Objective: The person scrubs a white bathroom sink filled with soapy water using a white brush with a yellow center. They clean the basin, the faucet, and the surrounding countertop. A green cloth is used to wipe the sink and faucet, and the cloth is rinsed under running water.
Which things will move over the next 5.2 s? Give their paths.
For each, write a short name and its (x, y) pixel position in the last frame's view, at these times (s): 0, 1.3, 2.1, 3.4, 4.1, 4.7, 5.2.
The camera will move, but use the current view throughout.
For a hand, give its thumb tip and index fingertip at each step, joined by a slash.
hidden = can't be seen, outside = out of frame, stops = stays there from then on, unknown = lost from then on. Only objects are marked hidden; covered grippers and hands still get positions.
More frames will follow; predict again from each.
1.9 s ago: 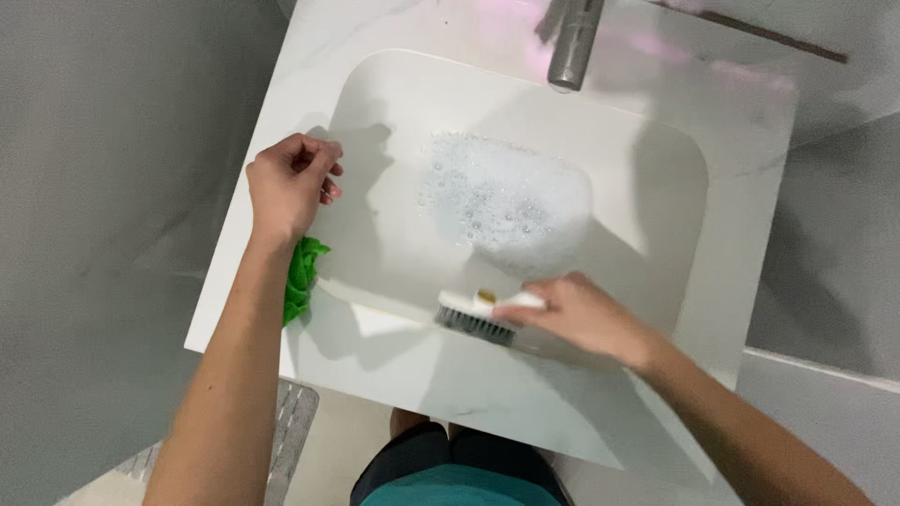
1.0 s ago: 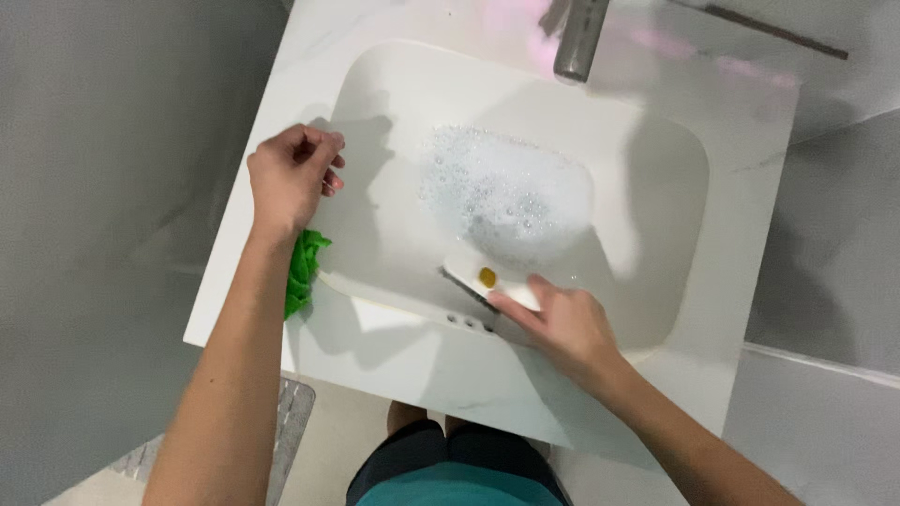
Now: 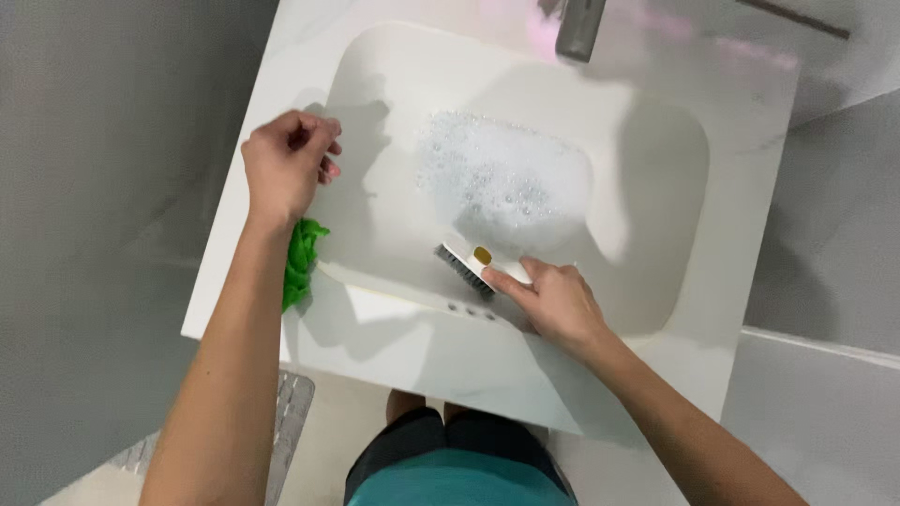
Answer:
white scrub brush with yellow center: (485, 266) (465, 281) (458, 286) (493, 186) (506, 175) (509, 170) (472, 111)
left hand: (333, 124)/(335, 140) (327, 122)/(329, 141) (329, 122)/(331, 139) (469, 147)/(490, 182) (433, 158)/(427, 152) (432, 161)/(431, 154) (438, 164)/(432, 147)
right hand: (493, 279)/(528, 306) (476, 286)/(490, 307) (467, 302)/(483, 308) (497, 205)/(527, 218) (506, 183)/(540, 184) (507, 182)/(542, 183) (481, 137)/(511, 126)

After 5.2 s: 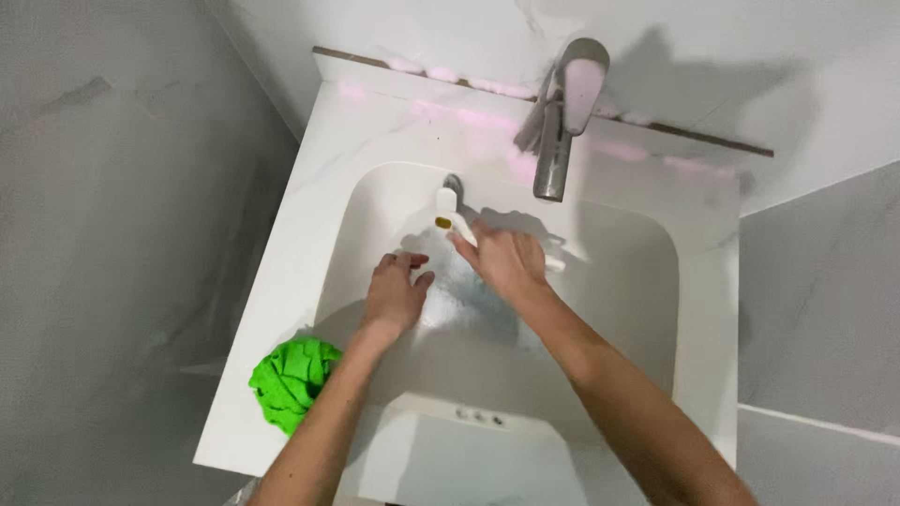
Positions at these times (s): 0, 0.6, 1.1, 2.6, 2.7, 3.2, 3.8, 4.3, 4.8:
white scrub brush with yellow center: (454, 225) (509, 212) (506, 203) (456, 189) (510, 172) (521, 170) (458, 143) (470, 130) (477, 113)
left hand: (428, 274)/(422, 258) (386, 177)/(390, 145) (375, 180)/(393, 142) (364, 171)/(403, 131) stops
right hand: (463, 247)/(488, 234) (506, 222)/(523, 224) (499, 218)/(519, 239) (472, 196)/(474, 238) (497, 186)/(487, 229) (525, 182)/(509, 212) (464, 148)/(459, 183) (471, 138)/(473, 189) (478, 124)/(477, 174)

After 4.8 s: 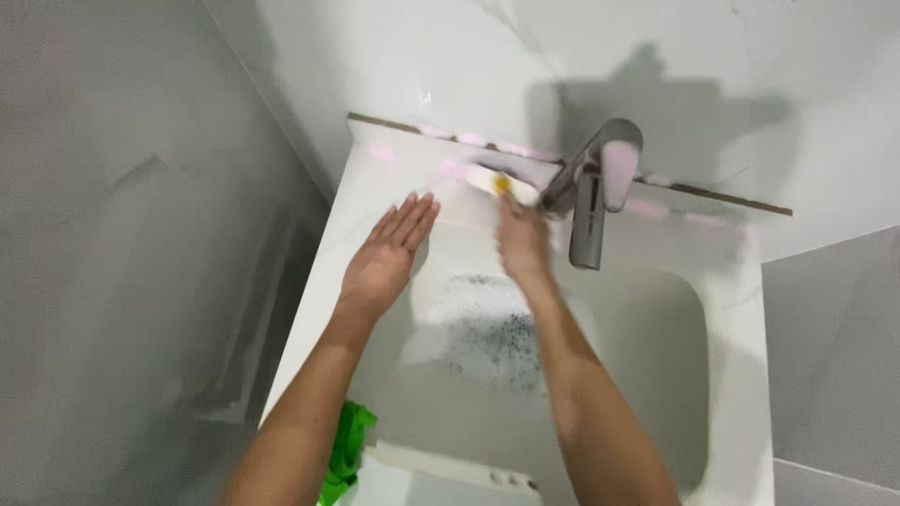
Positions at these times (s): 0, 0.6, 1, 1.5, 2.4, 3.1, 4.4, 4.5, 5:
white scrub brush with yellow center: (505, 187) (501, 228) (504, 228) (476, 226) (515, 211) (522, 244) (598, 237) (576, 246) (582, 242)
left hand: (393, 248)/(434, 205) (472, 235)/(482, 204) (481, 227)/(483, 200) (430, 290)/(431, 261) (415, 322)/(423, 307) (417, 318)/(425, 307) (409, 318)/(413, 306) stops
right hand: (506, 197)/(504, 245) (492, 247)/(495, 253) (495, 257)/(504, 280) (482, 253)/(509, 258) (509, 240)/(537, 247) (516, 277)/(543, 274) (584, 275)/(595, 289) (567, 272)/(587, 278) (571, 269)/(585, 277)

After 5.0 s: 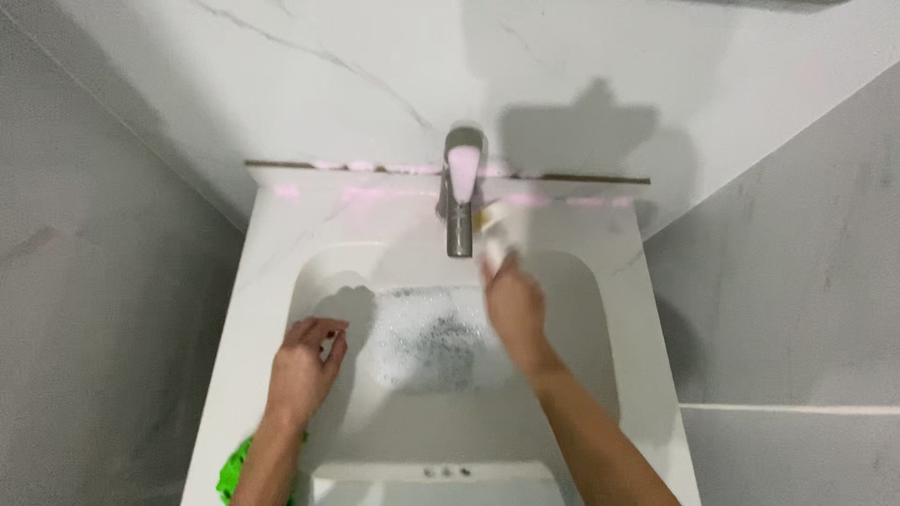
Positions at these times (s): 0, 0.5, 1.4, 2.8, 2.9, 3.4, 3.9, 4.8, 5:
white scrub brush with yellow center: (491, 232) (544, 205) (508, 207) (418, 228) (420, 201) (400, 232) (423, 203) (410, 193) (362, 192)
left hand: (340, 339)/(341, 326) (344, 335)/(345, 325) (344, 339)/(346, 326) (350, 340)/(351, 329) (349, 340)/(350, 329) (350, 335)/(354, 322) (355, 338)/(357, 330) stops
right hand: (484, 258)/(503, 263) (526, 240)/(542, 245) (505, 232)/(525, 246) (418, 260)/(442, 264) (411, 226)/(435, 236) (404, 262)/(436, 251) (410, 235)/(438, 242) (404, 221)/(423, 194) (367, 220)/(401, 197)

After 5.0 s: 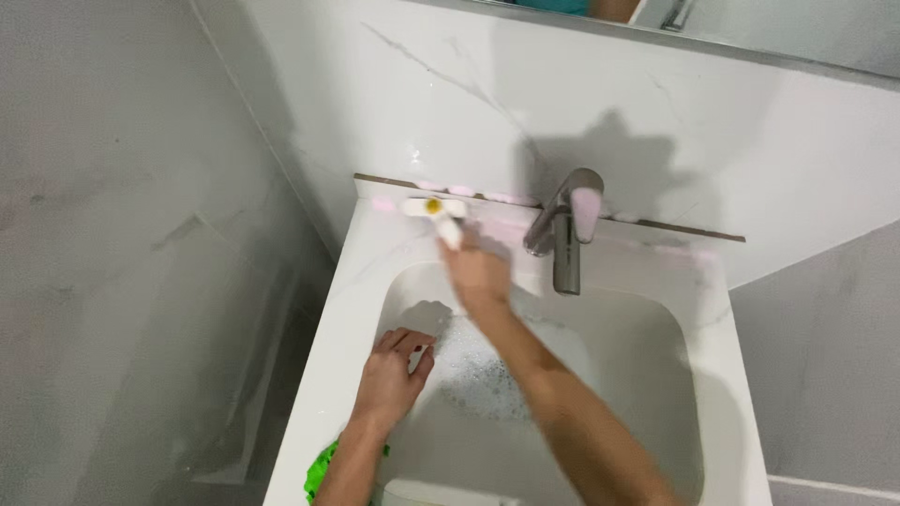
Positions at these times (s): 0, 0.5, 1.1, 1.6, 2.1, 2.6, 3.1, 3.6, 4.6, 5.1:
white scrub brush with yellow center: (440, 216) (463, 224) (471, 240) (444, 296) (445, 294) (452, 283) (548, 303) (516, 396) (513, 389) (530, 393)
green cloth: (321, 474) (321, 474) (321, 474) (321, 474) (321, 474) (321, 474) (321, 474) (321, 474) (353, 486) (417, 398)
left hand: (426, 355)/(428, 344) (424, 353)/(426, 342) (425, 352)/(427, 340) (423, 347)/(425, 335) (422, 347)/(424, 335) (420, 351)/(422, 339) (423, 360)/(424, 349) (476, 390)/(468, 375) (383, 495)/(364, 456) (409, 372)/(408, 387)
right hand: (441, 243)/(474, 225) (469, 254)/(489, 229) (477, 268)/(504, 262) (465, 322)/(483, 304) (486, 319)/(504, 293) (479, 305)/(496, 273) (525, 336)/(543, 326) (508, 411)/(529, 425) (510, 397)/(532, 408) (530, 393)/(553, 400)

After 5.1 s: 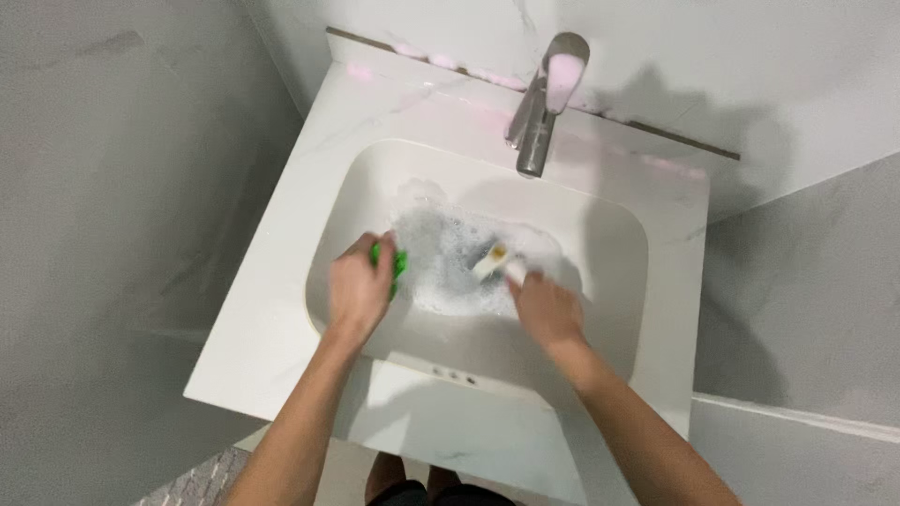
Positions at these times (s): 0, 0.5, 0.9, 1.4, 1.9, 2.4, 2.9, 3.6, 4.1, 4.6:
white scrub brush with yellow center: (501, 263) (514, 262) (524, 273) (544, 277) (567, 281) stops
green cloth: (392, 261) (457, 272) (444, 242) (451, 256) (443, 284) (472, 280) (517, 248) (482, 246) (430, 276) (456, 293)
left hand: (389, 239)/(386, 255) (456, 295)/(457, 254) (444, 233)/(426, 230) (435, 226)/(434, 234) (436, 254)/(436, 233) (462, 249)/(454, 250) (502, 206)/(475, 218) (490, 188)/(480, 190) (422, 246)/(415, 222) (464, 252)/(461, 234)
right hand: (508, 281)/(529, 293) (508, 283)/(535, 290) (518, 302)/(542, 316) (477, 252)/(478, 246) (468, 259)/(473, 253) (499, 248)/(501, 240) (592, 179)/(572, 176) (514, 200)/(495, 207) (442, 253)/(451, 228) (482, 249)/(487, 244)

